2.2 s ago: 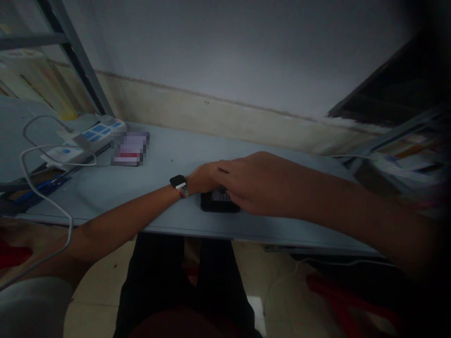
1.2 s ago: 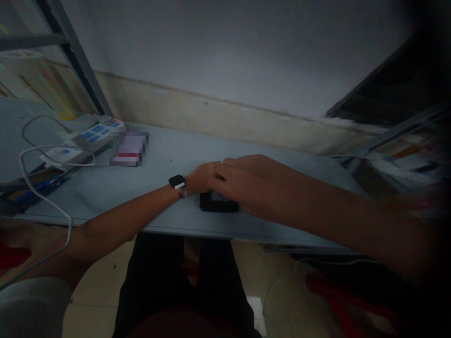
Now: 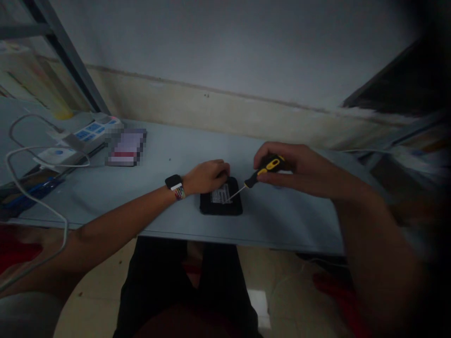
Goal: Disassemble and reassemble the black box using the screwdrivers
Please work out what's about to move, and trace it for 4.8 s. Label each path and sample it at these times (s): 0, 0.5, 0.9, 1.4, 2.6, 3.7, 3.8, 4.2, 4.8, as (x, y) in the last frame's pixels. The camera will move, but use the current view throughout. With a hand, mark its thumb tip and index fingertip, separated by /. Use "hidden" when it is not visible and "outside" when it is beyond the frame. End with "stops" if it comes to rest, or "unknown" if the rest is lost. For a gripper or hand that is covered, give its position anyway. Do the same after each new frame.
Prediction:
black and yellow screwdriver: (262, 171) (271, 167) (265, 173) (259, 182) (260, 183) stops
right hand: (253, 178)/(256, 173) (255, 167)/(265, 168) (252, 170)/(260, 173) (243, 184)/(248, 184) (253, 193)/(275, 175) (277, 190)/(263, 186) (278, 189)/(261, 191) (262, 193)/(270, 173) (276, 182)/(262, 183)

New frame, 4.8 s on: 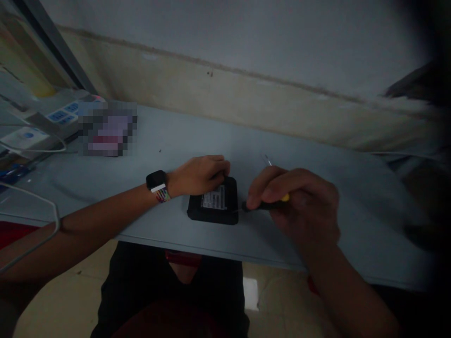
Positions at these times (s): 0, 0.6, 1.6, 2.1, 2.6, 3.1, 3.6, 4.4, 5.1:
black and yellow screwdriver: (266, 203) (259, 197) (266, 202) (267, 203) (273, 208) (263, 203) (262, 201) (275, 195) (267, 201)
right hand: (287, 199)/(265, 201) (272, 200)/(268, 185) (292, 202)/(266, 204) (275, 214)/(278, 189) (289, 218)/(263, 203) (285, 203)/(261, 193) (257, 218)/(262, 192) (300, 194)/(280, 175) (271, 210)/(272, 185)

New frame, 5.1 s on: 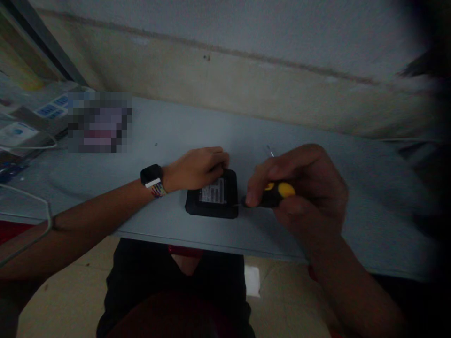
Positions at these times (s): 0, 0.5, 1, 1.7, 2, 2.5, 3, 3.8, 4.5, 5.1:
right hand: (271, 205)/(272, 177) (293, 179)/(262, 182) (282, 190)/(269, 177) (281, 188)/(274, 177) (299, 184)/(263, 182) (280, 207)/(268, 182) (310, 188)/(270, 181) (302, 189)/(264, 189) (284, 188)/(257, 178) (268, 207)/(263, 177)

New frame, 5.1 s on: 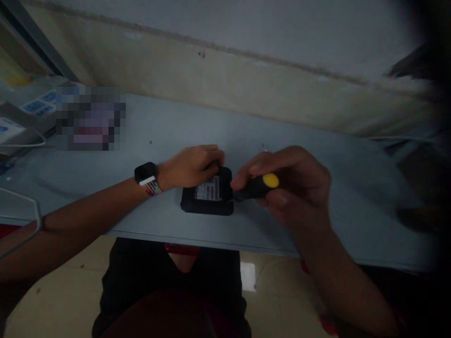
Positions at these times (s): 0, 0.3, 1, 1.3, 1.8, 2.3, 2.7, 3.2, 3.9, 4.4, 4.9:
black and yellow screwdriver: (253, 189) (259, 188) (259, 190) (257, 189) (259, 188) (255, 188) (264, 186) (269, 184) (263, 150) (265, 140) (270, 137)
tiny screw: hidden hidden hidden hidden hidden hidden hidden hidden (222, 184) (223, 166) (221, 162)
left hand: (216, 167)/(217, 170) (216, 166)/(218, 170) (215, 166)/(217, 171) (215, 166)/(216, 170) (216, 166)/(217, 170) (215, 167)/(217, 171) (216, 166)/(217, 171) (216, 166)/(218, 169) (213, 158)/(219, 162) (222, 165)/(224, 164) (219, 161)/(221, 163)
right hand: (261, 202)/(255, 172) (265, 210)/(254, 174) (254, 210)/(249, 175) (247, 212)/(261, 175) (259, 208)/(251, 172) (261, 204)/(244, 174) (272, 196)/(255, 171) (285, 189)/(269, 164) (285, 129)/(276, 122) (286, 127)/(281, 120) (289, 125)/(286, 118)

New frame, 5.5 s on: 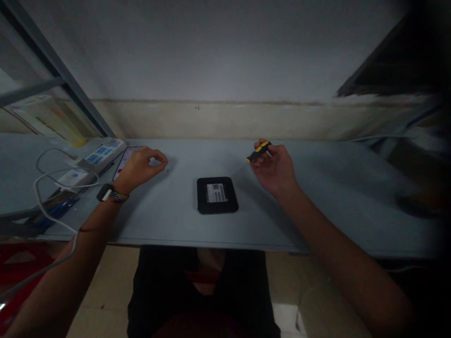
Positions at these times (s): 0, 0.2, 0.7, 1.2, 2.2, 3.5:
black and yellow screwdriver: (255, 155) (255, 154) (254, 155) (252, 157) (224, 160) (225, 163)
black box with label: (217, 194) (217, 194) (217, 194) (218, 195) (228, 188) (229, 187)
left hand: (164, 164)/(167, 163) (160, 169)/(162, 170) (164, 170)/(165, 171) (200, 211)/(207, 181) (221, 206)/(224, 182) (229, 207)/(230, 177)
right hand: (265, 145)/(264, 141) (264, 145)/(263, 142) (264, 145)/(262, 141) (262, 145)/(259, 142) (219, 160)/(218, 151) (221, 164)/(222, 152)

